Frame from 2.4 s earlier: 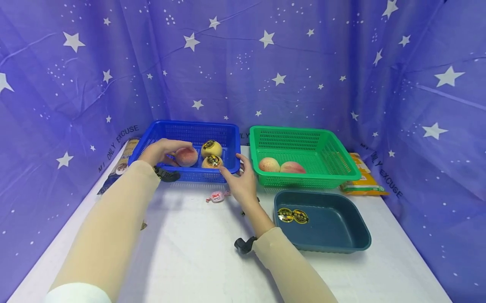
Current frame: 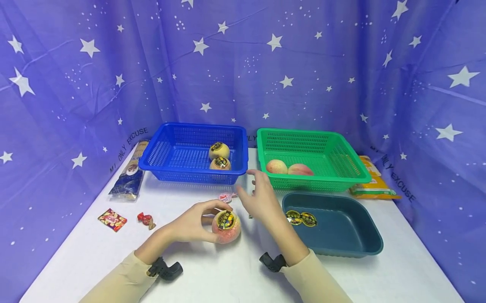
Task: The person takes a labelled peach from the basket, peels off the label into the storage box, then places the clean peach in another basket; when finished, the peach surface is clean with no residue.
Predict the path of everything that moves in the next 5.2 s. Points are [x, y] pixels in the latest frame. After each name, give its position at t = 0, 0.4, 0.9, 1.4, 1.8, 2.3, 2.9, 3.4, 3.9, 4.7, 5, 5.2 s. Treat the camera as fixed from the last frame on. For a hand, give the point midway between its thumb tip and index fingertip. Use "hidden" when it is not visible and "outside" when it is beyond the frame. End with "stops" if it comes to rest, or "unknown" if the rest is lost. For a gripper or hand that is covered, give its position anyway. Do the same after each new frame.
black and gold label: [226, 221] [224, 221] [225, 223] [228, 224] [237, 225] [262, 219] [298, 215] [303, 228] [303, 233] [300, 238] stops
right hand: [252, 178] [232, 215] [232, 220] [238, 219] [250, 221] [277, 215] [310, 209] [316, 222] [315, 227] [327, 219] [338, 188] [350, 172]

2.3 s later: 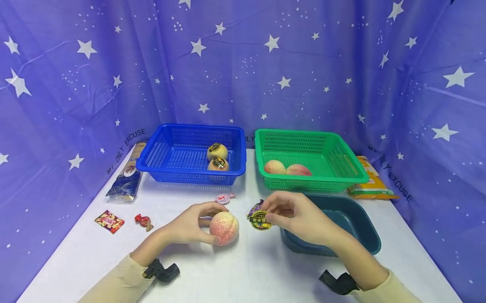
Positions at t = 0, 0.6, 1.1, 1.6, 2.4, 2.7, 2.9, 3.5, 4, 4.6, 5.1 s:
pink peach: [224, 228] [224, 228] [224, 229] [224, 230] [225, 230] [224, 229] [224, 230] [242, 213] [279, 179] [311, 164] [323, 162]
black and gold label: [260, 220] [296, 215] [301, 228] [301, 234] [298, 239] stops
left hand: [235, 226] [235, 226] [235, 226] [235, 226] [236, 227] [236, 230] [236, 230] [252, 211] [288, 177] [321, 162] [335, 158]
right hand: [275, 216] [308, 209] [314, 222] [314, 227] [325, 219] [335, 188] [348, 172] [366, 166] stops

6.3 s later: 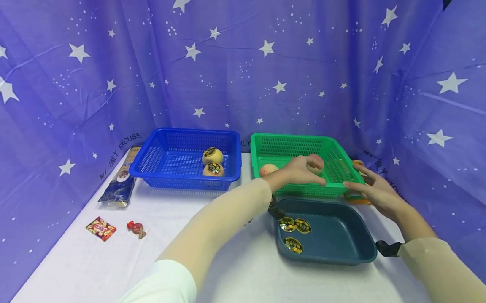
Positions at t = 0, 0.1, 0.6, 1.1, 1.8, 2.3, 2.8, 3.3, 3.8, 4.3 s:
yellow peach: [213, 157] [213, 157] [213, 157] [213, 157] [213, 157] [213, 157] [213, 157] [214, 157] [215, 153] [210, 147]
black and gold label: [210, 151] [210, 151] [210, 151] [210, 151] [210, 151] [210, 151] hidden hidden hidden [205, 141]
left hand: [335, 176] [334, 176] [318, 171] [272, 152] [232, 144] [224, 149] [228, 153] [227, 155] [226, 149] [221, 144]
right hand: [361, 174] [361, 174] [356, 172] [321, 177] [262, 184] [243, 179] [240, 171] [242, 168] stops

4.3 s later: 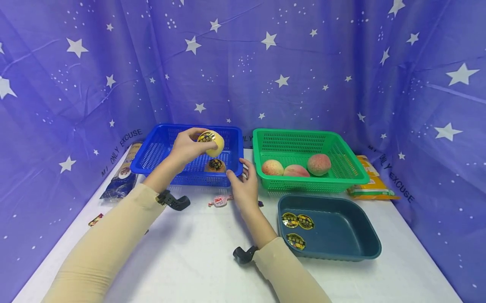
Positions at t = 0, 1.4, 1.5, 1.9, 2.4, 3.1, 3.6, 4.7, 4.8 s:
yellow peach: [211, 143] [217, 227] [218, 228] [219, 229] [219, 229] [219, 231] [218, 228] stops
black and gold label: [207, 137] [215, 226] [215, 227] [216, 228] [218, 227] [220, 229] [224, 238] [304, 216] [309, 218]
left hand: [223, 140] [232, 228] stops
right hand: [245, 164] [245, 165] [245, 167] [243, 182] [226, 223] [226, 228] [233, 237] [316, 210] [322, 211]

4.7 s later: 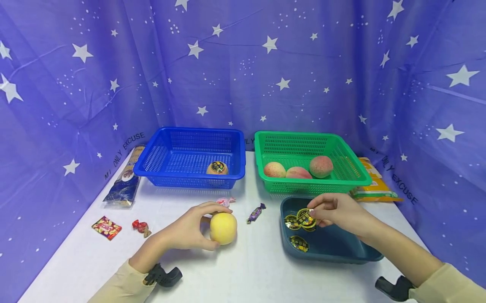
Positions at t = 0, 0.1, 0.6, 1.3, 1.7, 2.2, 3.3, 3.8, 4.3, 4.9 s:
yellow peach: [223, 228] [223, 228] [224, 229] [222, 228] [227, 221] [244, 168] [280, 140] [279, 147] [277, 150] [279, 157]
black and gold label: [306, 218] [311, 220] [329, 222] stops
left hand: [236, 229] [236, 229] [236, 229] [236, 230] [241, 221] [256, 168] [293, 137] [293, 145] [292, 146] [282, 144]
right hand: [319, 211] [325, 213] [343, 216] [351, 213] [362, 193] [366, 168] [365, 169] [367, 167] [367, 167] [355, 168]

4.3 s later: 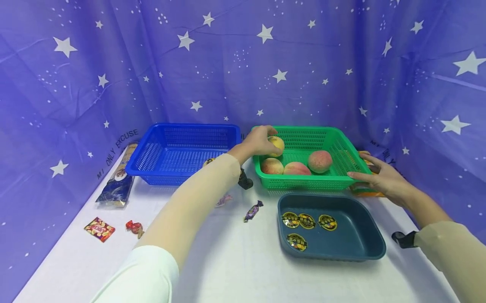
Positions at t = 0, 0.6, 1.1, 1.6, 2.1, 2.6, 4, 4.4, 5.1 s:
orange-yellow peach: [209, 162] [209, 162] [209, 162] [209, 162] [211, 166] [210, 165] [202, 157] [203, 195] [215, 233]
black and gold label: [210, 161] hidden hidden hidden [213, 162] [213, 161] [196, 151] [198, 189] [216, 227]
left hand: [290, 141] [279, 140] [256, 146] [237, 159] [229, 164] [229, 165] [222, 149] [222, 189] [235, 229]
right hand: [368, 163] [355, 164] [320, 166] [277, 175] [240, 175] [241, 164] stops

